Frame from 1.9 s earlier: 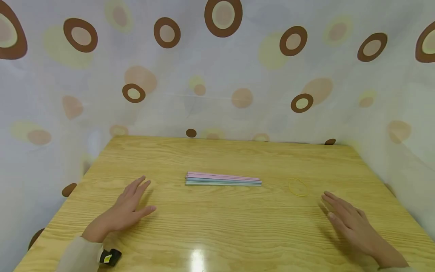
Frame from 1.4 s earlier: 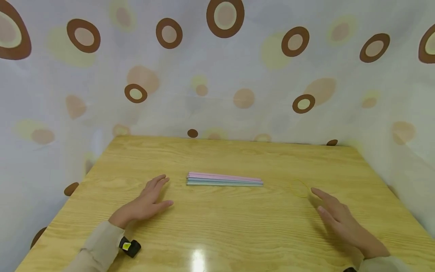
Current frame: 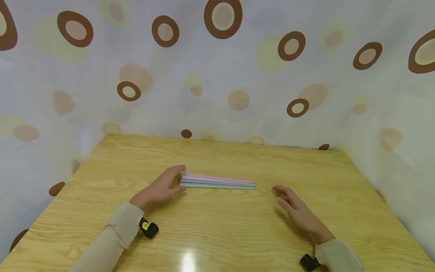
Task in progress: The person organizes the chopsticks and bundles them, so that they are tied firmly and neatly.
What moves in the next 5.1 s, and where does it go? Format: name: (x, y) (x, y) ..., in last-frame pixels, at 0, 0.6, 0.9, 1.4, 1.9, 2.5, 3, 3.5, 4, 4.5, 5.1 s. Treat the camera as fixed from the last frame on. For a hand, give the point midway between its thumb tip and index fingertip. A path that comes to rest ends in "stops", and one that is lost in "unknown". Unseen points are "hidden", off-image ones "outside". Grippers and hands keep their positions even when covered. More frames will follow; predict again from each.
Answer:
left hand: (192, 175) (198, 178) (200, 179) (201, 177) (201, 179) (200, 180) stops
right hand: (277, 189) (261, 186) (255, 184) (251, 181) (249, 182) (249, 183) (250, 184) (250, 184) (250, 188) stops

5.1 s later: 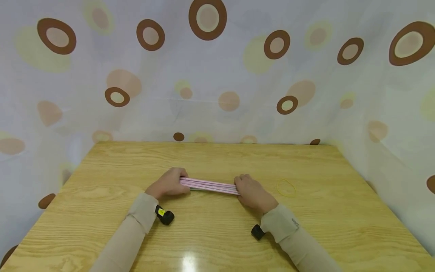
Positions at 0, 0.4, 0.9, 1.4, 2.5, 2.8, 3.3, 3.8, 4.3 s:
bundle of pastel chopsticks: (211, 186) (211, 186) (212, 184) (213, 184) (218, 182) (220, 182) (220, 181) (218, 180) (222, 182)
left hand: (194, 185) (194, 186) (192, 186) (194, 188) (199, 187) (202, 187) (207, 185) (209, 183) (211, 189)
right hand: (241, 188) (241, 188) (238, 186) (238, 187) (244, 176) (249, 170) (249, 170) (242, 172) (247, 168)

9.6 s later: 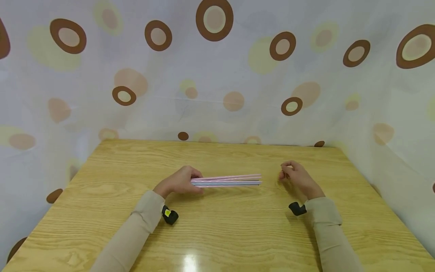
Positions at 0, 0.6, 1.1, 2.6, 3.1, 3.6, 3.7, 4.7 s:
bundle of pastel chopsticks: (225, 181) (225, 180) (224, 179) (226, 177) (228, 178) (230, 175) (230, 174) (228, 167)
yellow rubber band: (281, 178) (280, 167) (273, 168) (254, 173) (251, 175) (255, 174) (254, 174) (246, 176)
left hand: (210, 188) (209, 187) (209, 186) (210, 184) (211, 185) (214, 184) (214, 184) (216, 178)
right hand: (284, 165) (283, 162) (274, 167) (252, 171) (249, 172) (251, 167) (251, 167) (247, 175)

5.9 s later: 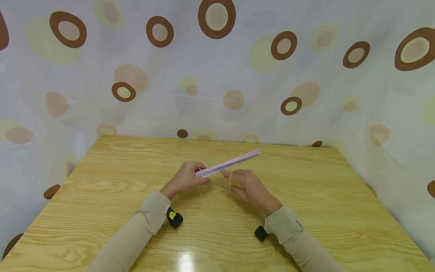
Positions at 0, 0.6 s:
yellow rubber band: (232, 175) (244, 170)
right hand: (229, 178) (244, 162)

